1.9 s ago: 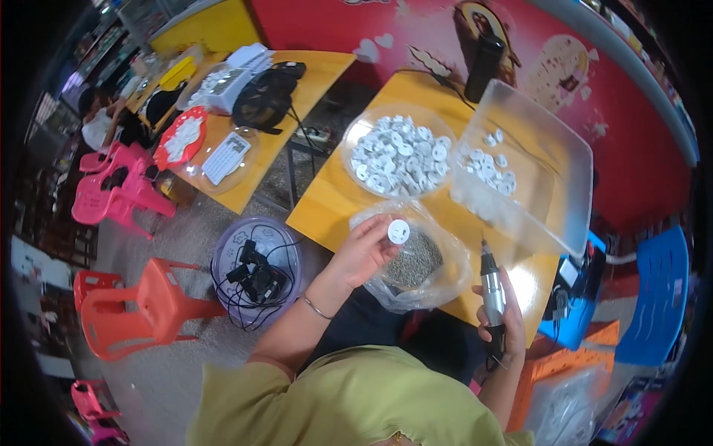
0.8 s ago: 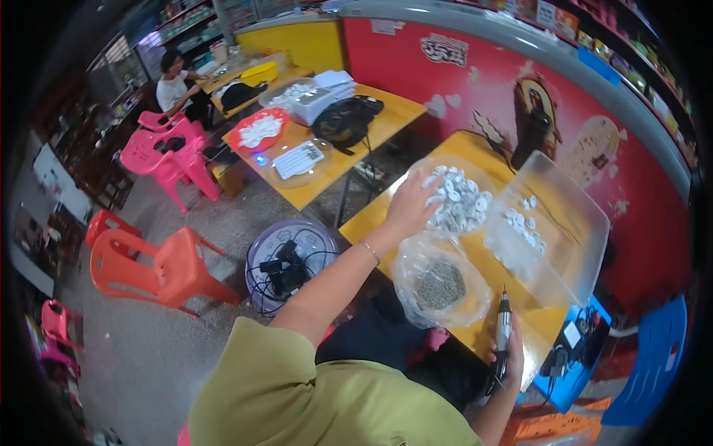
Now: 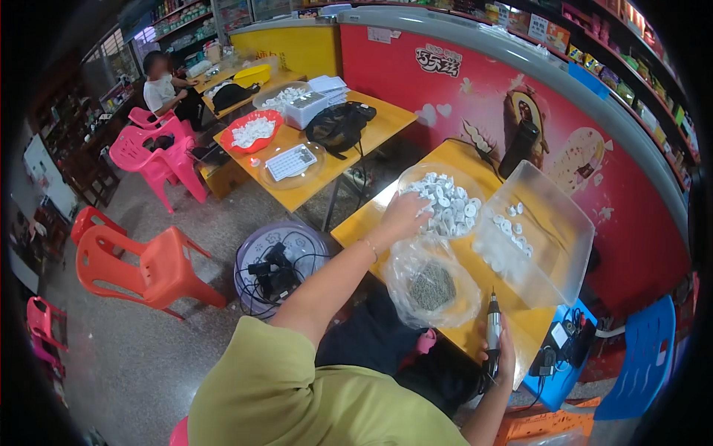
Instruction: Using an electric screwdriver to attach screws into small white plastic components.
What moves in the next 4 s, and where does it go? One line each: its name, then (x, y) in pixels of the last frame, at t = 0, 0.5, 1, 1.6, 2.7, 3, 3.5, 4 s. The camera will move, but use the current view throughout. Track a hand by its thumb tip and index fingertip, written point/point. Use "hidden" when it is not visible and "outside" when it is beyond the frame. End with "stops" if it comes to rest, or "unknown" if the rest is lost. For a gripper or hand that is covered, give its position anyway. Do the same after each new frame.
left hand: (431, 217)/(429, 207) (379, 323)/(370, 324) (404, 289)/(404, 286) (401, 301)/(406, 301) (389, 310)/(390, 311) (390, 310)/(391, 312) (394, 308)/(396, 312) (390, 305)/(391, 307)

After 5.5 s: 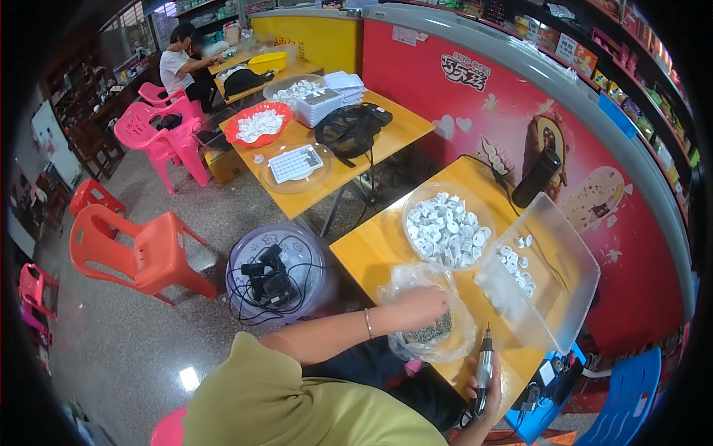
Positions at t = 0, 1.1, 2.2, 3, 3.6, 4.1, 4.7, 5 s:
electric screwdriver: (483, 372) (478, 377) (458, 373) (455, 373) (455, 376) (454, 375) (457, 371) (468, 374)
left hand: (435, 320)/(440, 310) (444, 308)/(441, 306) (446, 303)/(449, 304) (443, 304)/(453, 294) (443, 306)/(454, 295) (443, 307)/(453, 298) (445, 309)/(454, 298) (446, 272)/(452, 262)
right hand: (503, 369)/(501, 350) (497, 397)/(489, 357) (466, 393)/(469, 350) (464, 398)/(464, 353) (462, 401)/(463, 355) (457, 396)/(460, 355) (465, 390)/(463, 350) (471, 393)/(475, 353)

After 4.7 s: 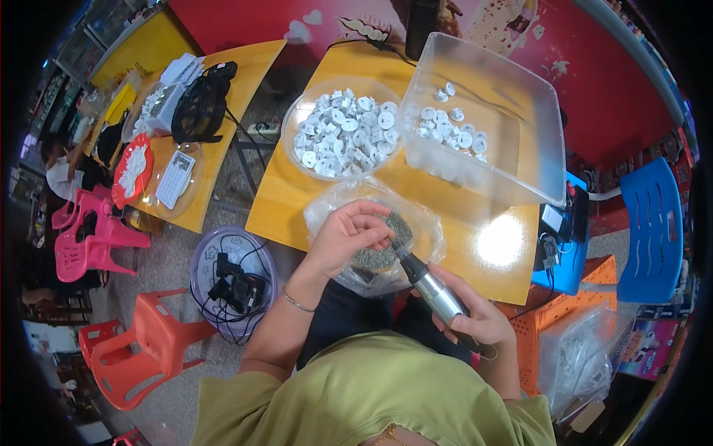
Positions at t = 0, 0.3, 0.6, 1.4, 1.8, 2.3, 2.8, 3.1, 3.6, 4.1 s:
electric screwdriver: (438, 297) (454, 293) (445, 299) (444, 301) (444, 305) (434, 303) (428, 302) stops
white round plastic component: hidden hidden hidden (323, 140) (365, 198) (373, 210) (376, 212) stops
left hand: (385, 229)/(391, 209) (363, 187)/(367, 169) (340, 157)/(340, 141) (337, 144)/(341, 136) (355, 192)/(364, 181) (358, 201)/(366, 196) (364, 203)/(371, 200) (365, 205)/(372, 200) stops
right hand: (455, 319)/(435, 263) (466, 319)/(451, 260) (452, 320)/(439, 260) (452, 329)/(435, 268) (460, 338)/(440, 269) (453, 335)/(433, 267) (446, 332)/(428, 265) (445, 330)/(427, 265) (447, 315)/(427, 265) (445, 315)/(427, 266)

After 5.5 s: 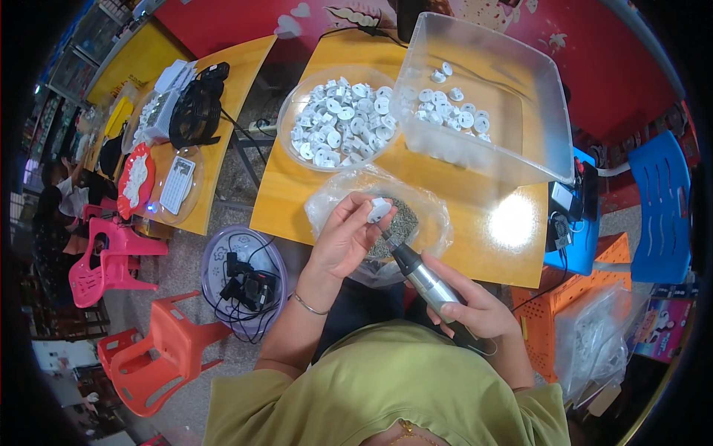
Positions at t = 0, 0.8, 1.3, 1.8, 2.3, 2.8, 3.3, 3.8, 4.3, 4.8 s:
electric screwdriver: (432, 290) (442, 289) (488, 246) (495, 247) (498, 242) (503, 239) (502, 240) (494, 239) stops
white round plastic component: (379, 209) (380, 213) (408, 137) hidden hidden hidden hidden hidden hidden hidden
white component with flashing LED: (152, 207) (152, 207) (152, 207) (152, 207) (152, 207) (152, 207) (138, 234) (257, 201) (288, 195) (293, 195)
left hand: (368, 202)/(372, 198) (367, 202)/(372, 200) (407, 134)/(403, 128) (453, 110)/(449, 101) (225, 181)/(220, 176) (160, 212)/(152, 208) (144, 226)/(143, 223) (250, 211)/(252, 190) (292, 201)/(286, 181) (299, 195)/(293, 176)
right hand: (445, 306)/(427, 255) (464, 306)/(440, 255) (501, 250)/(499, 217) (509, 243)/(500, 215) (513, 233)/(503, 210) (518, 234)/(507, 211) (520, 234)/(503, 213) stops

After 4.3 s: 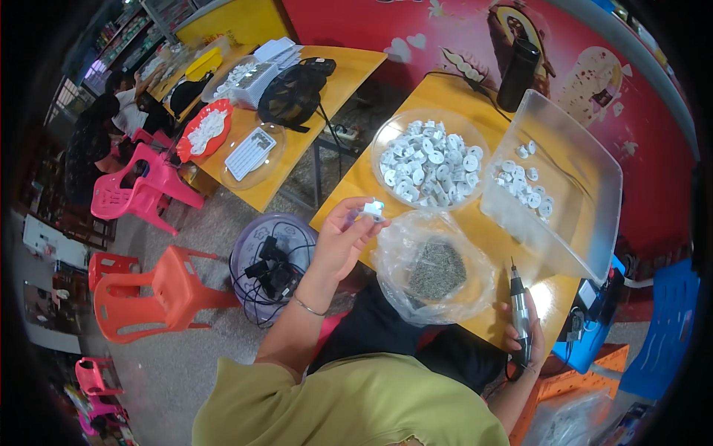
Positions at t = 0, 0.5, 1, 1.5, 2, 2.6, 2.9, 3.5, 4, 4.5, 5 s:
electric screwdriver: (519, 316) (519, 316) (518, 313) (520, 315) (521, 315) (517, 315) (516, 314) (477, 333) stops
white component with flashing LED: (372, 210) (373, 211) (334, 205) (313, 196) (307, 195) (340, 208) stops
white round plastic component: hidden hidden hidden hidden hidden hidden hidden (420, 173) (420, 256) (427, 266) (426, 264)
left hand: (371, 216)/(371, 196) (376, 212)/(377, 194) (342, 205)/(342, 191) (319, 194)/(321, 182) (319, 199)/(322, 190) (409, 201)/(412, 192) (418, 190)/(415, 178) (427, 184)/(427, 164) (440, 262)/(447, 248) (443, 274)/(451, 269) (443, 272)/(445, 266)
right hand: (543, 312)/(532, 289) (543, 312)/(531, 289) (543, 310)/(531, 289) (543, 311)/(532, 287) (544, 310)/(533, 289) (540, 311)/(530, 289) (538, 313)/(528, 289) (485, 337)/(476, 301) (490, 340)/(479, 304) (502, 347)/(482, 307) (500, 347)/(483, 306)

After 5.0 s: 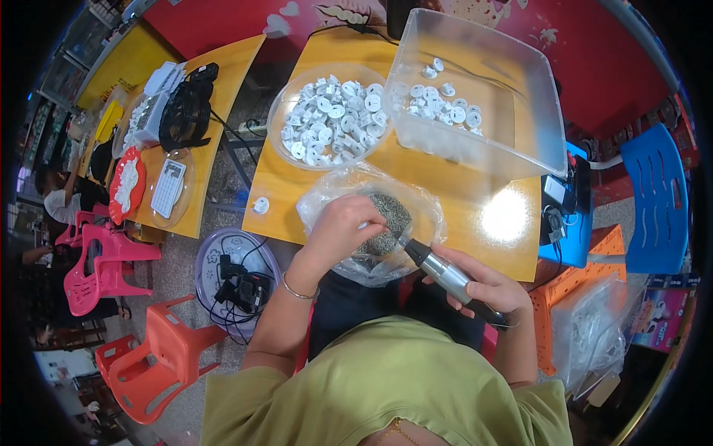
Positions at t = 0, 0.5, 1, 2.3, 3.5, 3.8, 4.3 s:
white component with flashing LED: (261, 205) (261, 205) (261, 205) (188, 208) (179, 201) stops
white round plastic component: (363, 225) hidden hidden hidden (353, 215) (348, 214) (348, 207)
left hand: (384, 226)/(383, 219) (385, 226)/(383, 221) (344, 205)/(340, 185) (210, 186)/(204, 176) (384, 228)/(390, 210) (379, 221)/(384, 211) (375, 221)/(385, 209)
right hand: (471, 285)/(440, 246) (470, 285)/(439, 247) (473, 283)/(441, 244) (476, 273)/(442, 233) (488, 280)/(438, 238) (491, 282)/(440, 238) (489, 289)/(439, 244)

